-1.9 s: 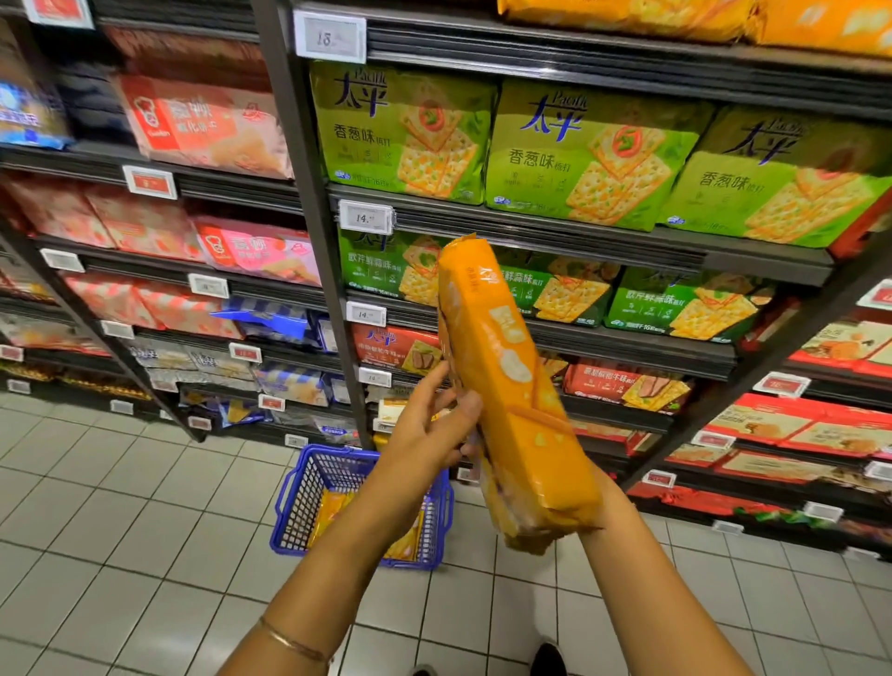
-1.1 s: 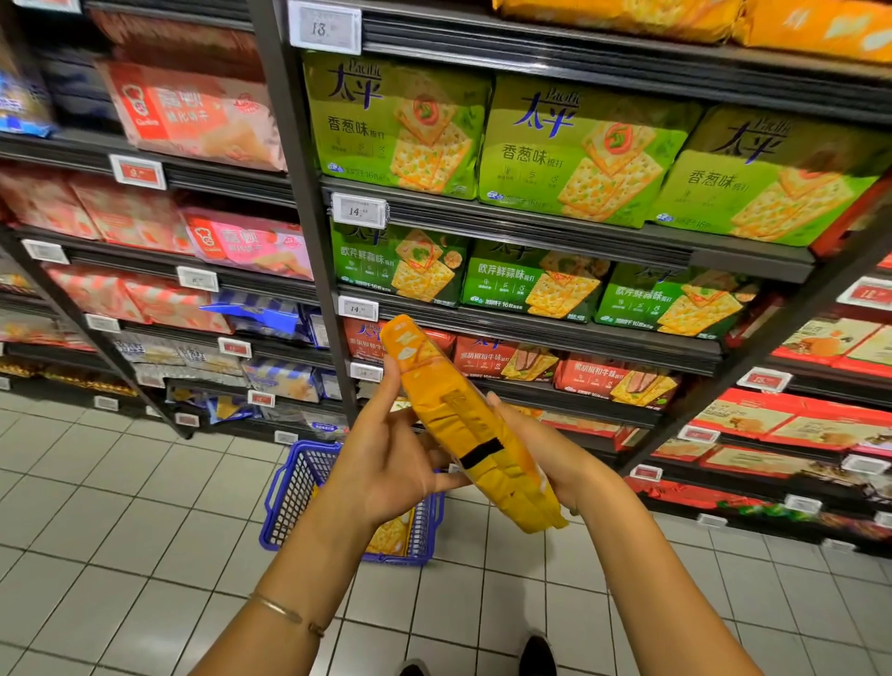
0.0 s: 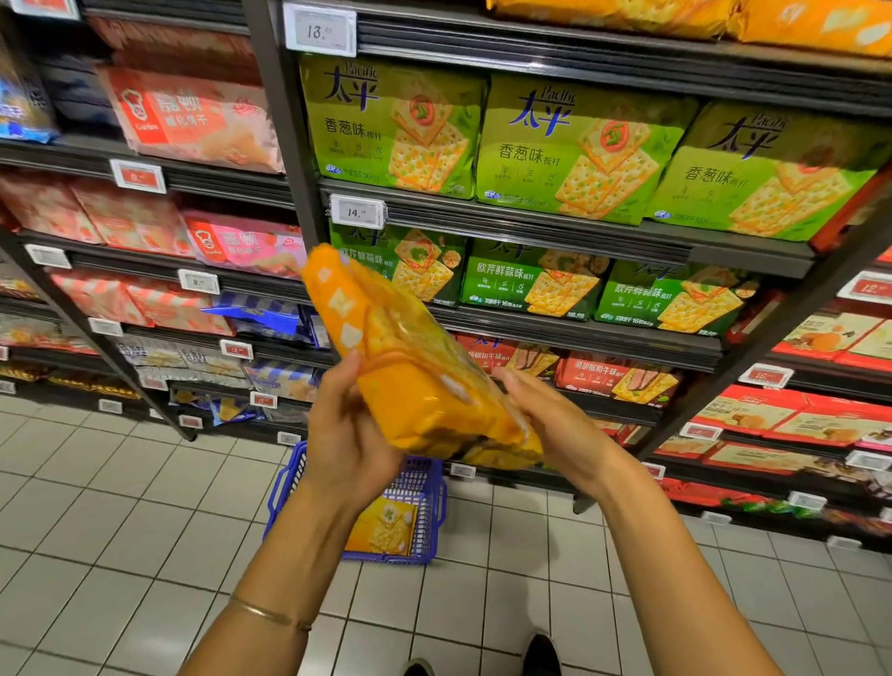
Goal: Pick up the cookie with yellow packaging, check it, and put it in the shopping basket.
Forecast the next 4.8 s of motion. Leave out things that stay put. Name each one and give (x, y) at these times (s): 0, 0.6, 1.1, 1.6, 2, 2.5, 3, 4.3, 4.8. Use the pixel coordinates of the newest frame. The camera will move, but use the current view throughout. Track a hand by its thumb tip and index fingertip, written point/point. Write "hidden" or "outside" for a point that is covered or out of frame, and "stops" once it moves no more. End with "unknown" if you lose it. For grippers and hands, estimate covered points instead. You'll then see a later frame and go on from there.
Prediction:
yellow Pacific cracker pack: (418, 365) (441, 309) (449, 382) (449, 405) (462, 392) (443, 406) (442, 362) (466, 351) (445, 368)
left hand: (377, 348)/(411, 329) (395, 340)/(356, 298) (391, 357)/(415, 357) (363, 351)/(378, 344) (375, 386)/(414, 417) (380, 390)/(388, 375) (418, 425)/(397, 373) (438, 323)/(458, 340) (409, 329)/(437, 358)
right hand: (497, 374)/(475, 373) (477, 424)/(463, 342) (530, 365)/(470, 358) (545, 345)/(500, 329) (563, 355)/(480, 381) (538, 439)/(508, 369) (508, 443)/(515, 378) (499, 389)/(448, 423) (481, 368)/(457, 388)

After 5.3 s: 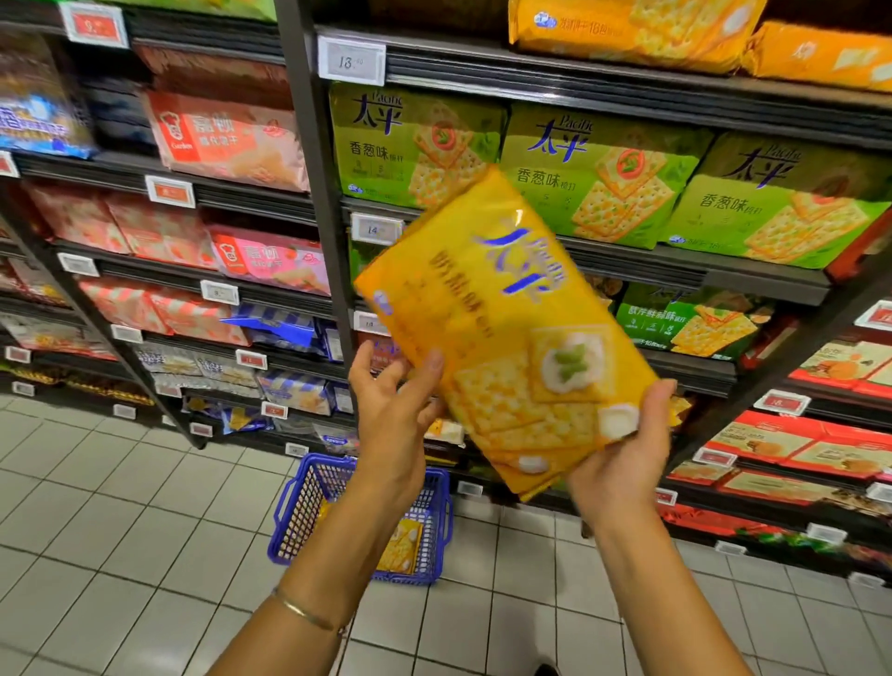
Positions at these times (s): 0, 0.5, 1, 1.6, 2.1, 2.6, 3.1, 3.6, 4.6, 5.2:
yellow Pacific cracker pack: (509, 332) (571, 407) (564, 381) (594, 370) (606, 286) (677, 102) (773, 72) (781, 84) (734, 52) (639, 39)
left hand: (440, 358)/(387, 336) (563, 379)/(550, 334) (512, 326)/(529, 346) (596, 338)/(615, 367) (670, 212)/(678, 216) outside outside (854, 31)/outside (833, 46)/outside (864, 70)/outside
right hand: (655, 382)/(600, 358) (618, 428)/(563, 427) (792, 283)/(703, 303) (864, 241)/(773, 272) outside outside outside outside outside outside

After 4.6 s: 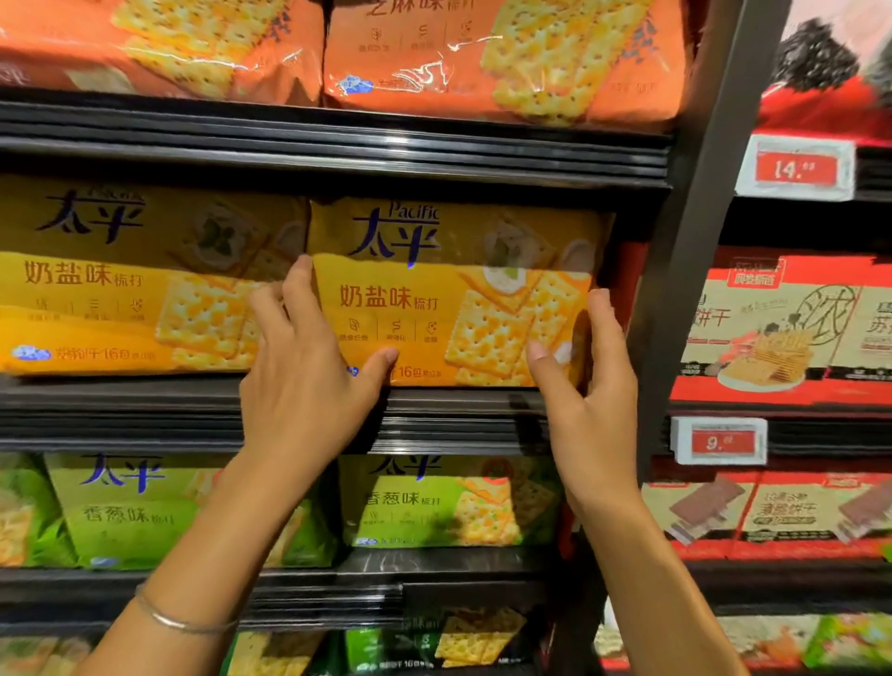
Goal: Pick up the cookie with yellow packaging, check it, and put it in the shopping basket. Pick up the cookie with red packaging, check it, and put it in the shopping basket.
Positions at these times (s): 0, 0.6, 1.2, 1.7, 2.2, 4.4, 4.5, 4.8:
yellow Pacific cracker pack: (453, 293) (376, 288) (332, 293) stops
red soda cracker box: (864, 321) (864, 321) (864, 321) (852, 330) (887, 328) outside outside outside
left hand: (393, 352)/(303, 256) (422, 380)/(339, 308) (776, 516)/(783, 526) (876, 468)/(847, 487) outside unknown
right hand: (533, 342)/(591, 284) (658, 416)/(636, 373) outside/(885, 315) outside outside outside outside outside

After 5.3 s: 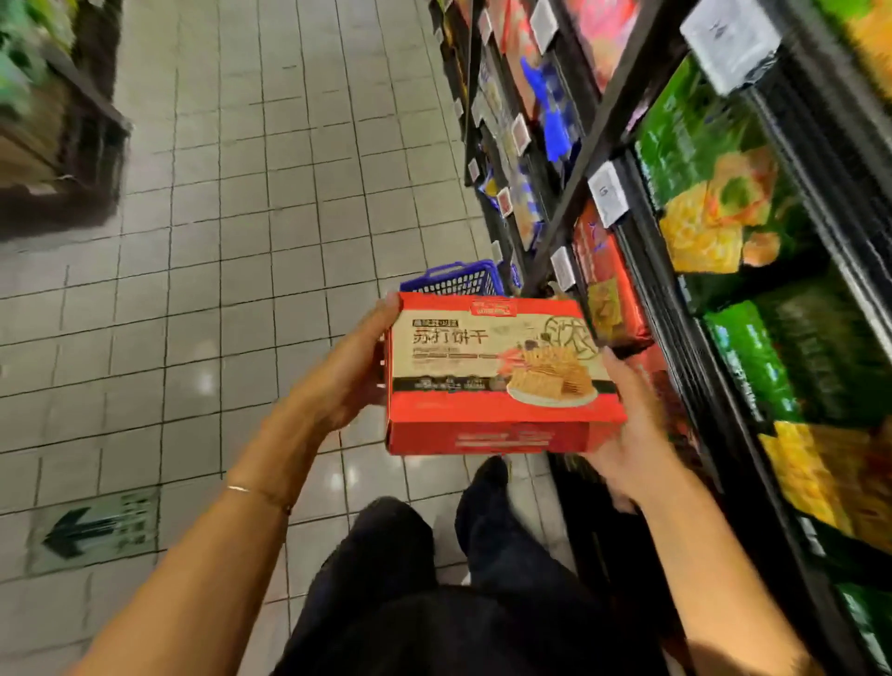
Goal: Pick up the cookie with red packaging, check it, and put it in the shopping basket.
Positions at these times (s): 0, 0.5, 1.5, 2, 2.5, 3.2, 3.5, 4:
red soda cracker box: (502, 374) (460, 309) (466, 372) (465, 379) (465, 379) hidden hidden hidden
left hand: (398, 291)/(426, 318) (395, 230)/(405, 268) (454, 351)/(454, 348) (439, 263)/(452, 276) (340, 309)/(395, 324) unknown
right hand: (599, 349)/(554, 346) (509, 320)/(506, 321) (486, 378)/(469, 377) (533, 328)/(518, 333) (708, 547)/(631, 491) unknown

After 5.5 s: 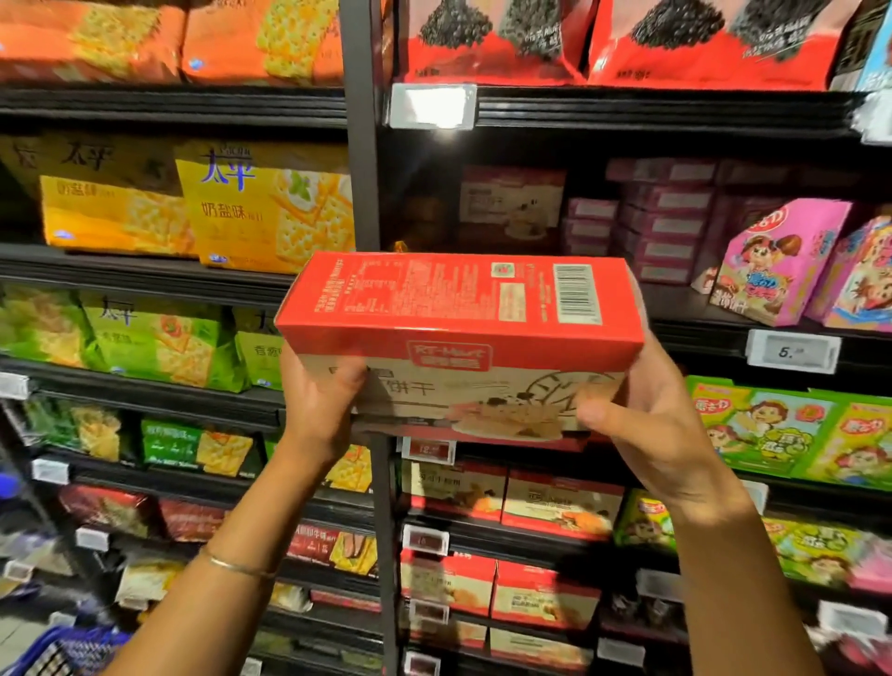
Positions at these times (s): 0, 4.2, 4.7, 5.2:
red soda cracker box: (467, 346) (441, 446) (449, 449) (494, 387)
left hand: (361, 341)/(343, 295) (399, 492)/(418, 498) (369, 454)/(410, 478) (375, 370)/(411, 377)
right hand: (561, 385)/(568, 302) (543, 418)/(515, 427) (577, 422)/(542, 417) (611, 365)/(585, 338)

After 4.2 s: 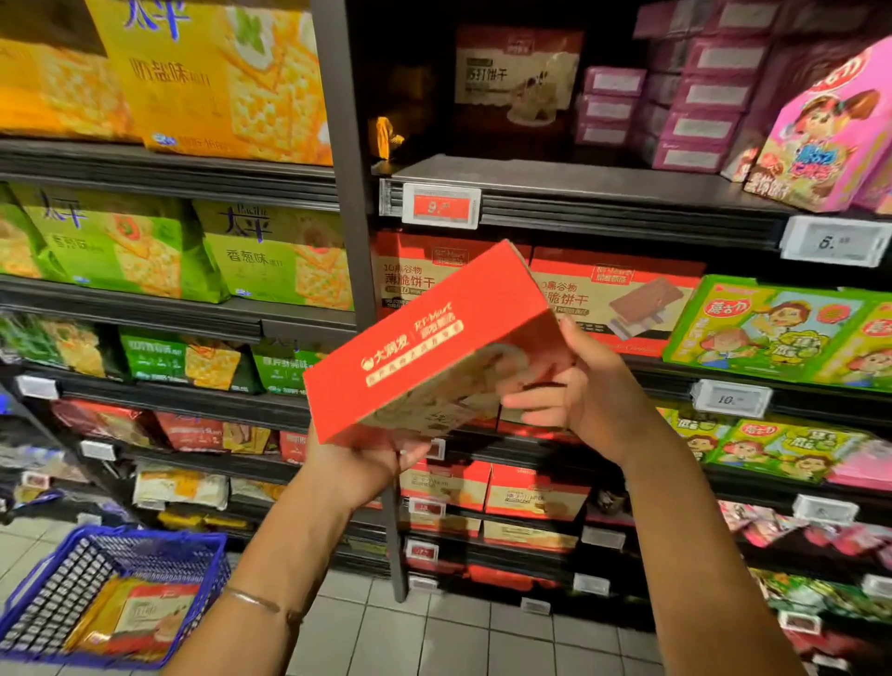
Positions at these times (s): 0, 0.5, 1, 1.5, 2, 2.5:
red soda cracker box: (435, 351) (444, 354) (496, 281) (529, 91) (503, 105) (494, 104)
left hand: (392, 399)/(412, 405) (358, 360)/(403, 385) (357, 263)/(399, 271) (392, 58)/(415, 110) (403, 103)/(407, 80) (401, 97)/(413, 104)
right hand: (549, 317)/(516, 331) (586, 321)/(546, 320) (635, 250)/(603, 224) (644, 62)/(611, 63) (613, 85)/(606, 55) (587, 109)/(577, 103)

